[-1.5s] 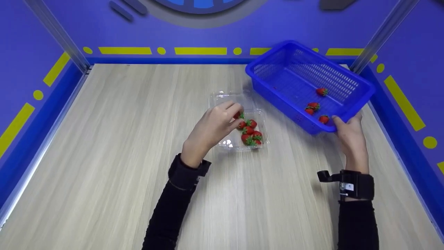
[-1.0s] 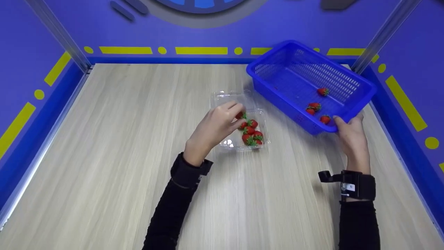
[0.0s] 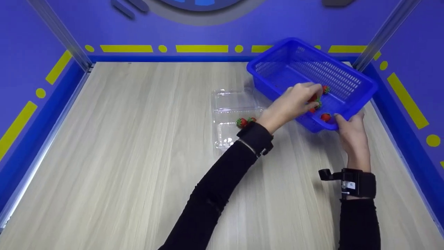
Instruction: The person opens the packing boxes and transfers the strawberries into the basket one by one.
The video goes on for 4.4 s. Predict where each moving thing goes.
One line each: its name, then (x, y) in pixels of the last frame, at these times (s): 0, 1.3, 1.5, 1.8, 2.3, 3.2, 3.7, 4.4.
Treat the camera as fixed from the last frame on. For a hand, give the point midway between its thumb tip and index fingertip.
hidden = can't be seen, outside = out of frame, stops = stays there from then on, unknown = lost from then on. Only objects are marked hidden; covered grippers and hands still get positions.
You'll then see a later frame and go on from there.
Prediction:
red strawberry: (314, 98) (330, 110) stops
red strawberry: (249, 138) (249, 138) (249, 138) (249, 138) (249, 138) (249, 138) (248, 138) (242, 127)
left hand: (320, 104) (322, 104) (313, 103) (295, 104) (260, 127) (250, 141) (250, 142) (248, 130)

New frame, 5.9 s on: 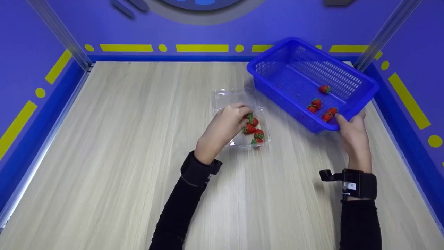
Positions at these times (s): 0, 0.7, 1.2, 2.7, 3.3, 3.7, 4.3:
red strawberry: (248, 116) (300, 94) hidden hidden hidden hidden hidden
left hand: (254, 120) (305, 101) (327, 113) (269, 106) (253, 133) (250, 137) (246, 137)

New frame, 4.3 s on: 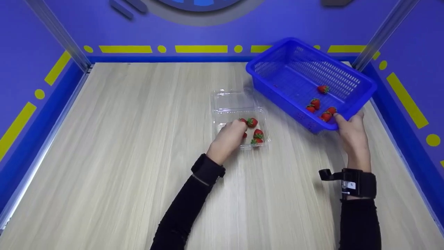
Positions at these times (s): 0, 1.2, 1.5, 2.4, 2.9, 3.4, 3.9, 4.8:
red strawberry: (243, 134) (240, 121) (240, 114) (245, 117) (273, 126) (321, 111) (322, 108) hidden
left hand: (245, 137) (241, 130) (242, 120) (248, 122) (280, 129) (324, 115) (321, 111) (307, 96)

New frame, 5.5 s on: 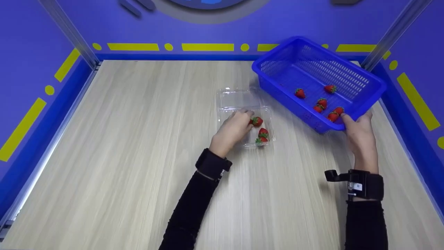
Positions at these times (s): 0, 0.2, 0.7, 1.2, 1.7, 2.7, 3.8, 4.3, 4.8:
red strawberry: (249, 122) (249, 123) (247, 127) (247, 129) (247, 129) (257, 111) (258, 111) (295, 86) (323, 91)
left hand: (255, 124) (253, 127) (249, 128) (248, 131) (247, 133) (258, 115) (261, 115) (300, 95) (320, 94)

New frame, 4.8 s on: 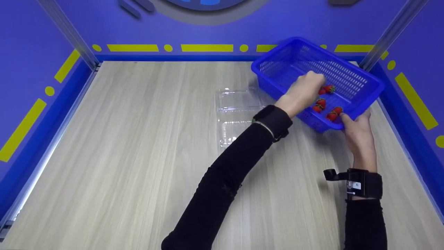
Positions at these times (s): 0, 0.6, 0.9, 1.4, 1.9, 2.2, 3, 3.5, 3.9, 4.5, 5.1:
red strawberry: (257, 122) (257, 122) (257, 122) hidden hidden hidden hidden (251, 131) (250, 134) (248, 135) (251, 126)
left hand: (318, 94) (332, 105) (331, 102) (313, 98) (269, 122) (262, 130) (253, 131) (252, 132) (250, 136) (248, 136) (253, 130)

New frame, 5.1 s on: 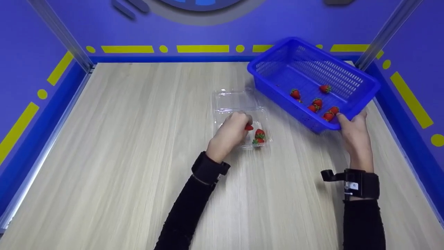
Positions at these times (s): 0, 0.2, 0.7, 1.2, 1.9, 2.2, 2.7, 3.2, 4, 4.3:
red strawberry: (248, 127) (253, 120) (254, 112) (255, 113) (300, 93) (319, 89) (333, 98) (323, 100) (307, 104) (307, 104)
left hand: (250, 131) (255, 125) (258, 116) (259, 117) (304, 101) (321, 97) (337, 102) (332, 92) (270, 122) (265, 136)

